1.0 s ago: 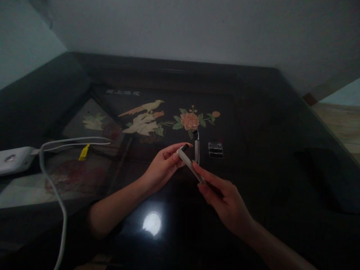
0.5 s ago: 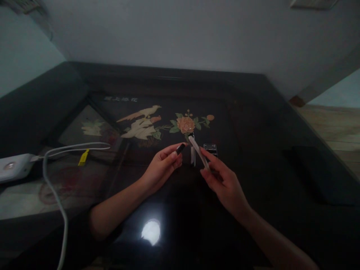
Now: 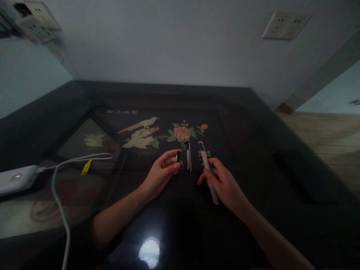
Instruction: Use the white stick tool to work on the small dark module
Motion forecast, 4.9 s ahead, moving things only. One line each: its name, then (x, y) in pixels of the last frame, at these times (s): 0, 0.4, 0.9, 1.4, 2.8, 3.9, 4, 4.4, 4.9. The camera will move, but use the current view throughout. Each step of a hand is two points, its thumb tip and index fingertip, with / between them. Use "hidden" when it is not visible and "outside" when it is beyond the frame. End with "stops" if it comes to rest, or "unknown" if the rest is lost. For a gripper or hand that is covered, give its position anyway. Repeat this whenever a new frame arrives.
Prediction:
white stick tool: (208, 173) (221, 173) (224, 177) (201, 185) (195, 190) stops
small dark razor cartridge: (178, 157) (181, 159) (183, 162) (183, 163) (189, 172) (190, 175) (190, 175) hidden hidden
left hand: (182, 164)/(181, 152) (185, 167)/(183, 155) (187, 170)/(185, 157) (186, 170)/(184, 158) (193, 183)/(190, 168) (191, 175)/(187, 177) (191, 176)/(187, 177) (189, 171)/(188, 168) (200, 159)/(203, 154)
right hand: (203, 169)/(200, 167) (216, 166)/(213, 154) (219, 169)/(217, 152) (196, 177)/(193, 173) (193, 177)/(192, 181) (194, 177)/(194, 179) (194, 176)/(195, 179) (201, 168)/(202, 171) (208, 146)/(211, 149)

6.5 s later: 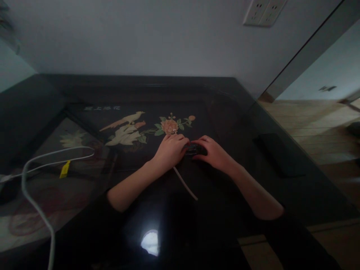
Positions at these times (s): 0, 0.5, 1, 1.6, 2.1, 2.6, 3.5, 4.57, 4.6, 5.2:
dark razor cartridge with green strip: hidden hidden hidden hidden hidden hidden hidden (196, 144) (197, 143) (203, 139)
left hand: (186, 147)/(189, 146) (188, 149)/(189, 149) (190, 149)/(188, 149) (190, 150)/(187, 149) (191, 150)/(187, 149) (191, 151)/(187, 150) (191, 149)/(188, 148) (194, 140)/(195, 142) (194, 139)/(195, 142) (197, 133)/(209, 142)
right hand: (193, 157)/(190, 144) (191, 157)/(189, 145) (191, 156)/(189, 146) (191, 156)/(189, 145) (191, 156)/(189, 145) (190, 157)/(189, 145) (190, 157)/(190, 144) (197, 145)/(198, 144) (198, 144)/(199, 142) (204, 140)/(207, 140)

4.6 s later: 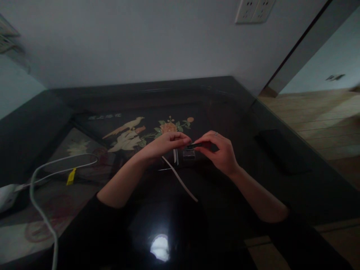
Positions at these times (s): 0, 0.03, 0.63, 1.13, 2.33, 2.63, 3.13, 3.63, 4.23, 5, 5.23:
dark razor cartridge with green strip: (192, 146) (193, 145) (198, 141) (185, 136) (163, 155) (168, 165) (164, 161) (165, 164) stops
chrome and grey razor handle: (175, 156) (175, 156) (175, 156) (175, 156) (172, 151) (182, 159) (183, 160) (180, 166) stops
left hand: (191, 142)/(192, 144) (191, 141)/(192, 144) (193, 135)/(205, 143) (184, 137)/(189, 136) (168, 162)/(164, 150) (173, 173)/(169, 159) (163, 165)/(169, 156) (169, 172)/(169, 157) (169, 172)/(169, 156) (169, 176)/(168, 159) (170, 177)/(168, 160)
right hand: (194, 147)/(195, 145) (194, 146)/(195, 144) (199, 142)/(202, 141) (202, 137)/(199, 135) (170, 140)/(176, 145) (186, 142)/(187, 152) (182, 164)/(181, 168) (181, 170)/(176, 168) (180, 171)/(176, 170) (180, 173)/(173, 170) (179, 172)/(172, 169)

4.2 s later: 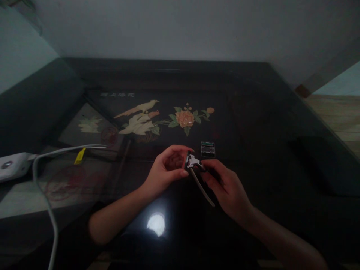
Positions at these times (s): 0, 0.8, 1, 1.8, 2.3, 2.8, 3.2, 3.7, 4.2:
left hand: (193, 174)/(191, 152) (192, 178)/(190, 155) (193, 179)/(189, 157) (192, 181)/(188, 157) (193, 175)/(190, 154) (192, 172)/(193, 151) (193, 171)/(193, 153) (193, 174)/(195, 153) (194, 174)/(195, 152)
right hand: (202, 172)/(196, 170) (201, 173)/(193, 168) (200, 172)/(192, 168) (203, 171)/(195, 166) (203, 170)/(195, 165) (204, 168)/(196, 162) (205, 168)/(195, 161) (205, 169)/(196, 162) (202, 175)/(195, 169)

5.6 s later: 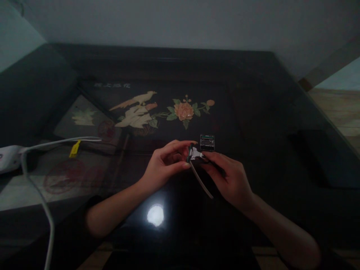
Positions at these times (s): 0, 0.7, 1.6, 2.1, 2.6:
chrome and grey razor handle: (204, 160) (206, 173) (202, 176) stops
left hand: (193, 166)/(194, 143) (190, 155)/(190, 148) (190, 157)/(188, 150) (191, 159)/(188, 156) (192, 160)/(189, 156)
right hand: (203, 164)/(194, 158) (197, 162)/(194, 165) (194, 166)/(192, 168) (192, 168)/(190, 170) (192, 168)/(190, 170)

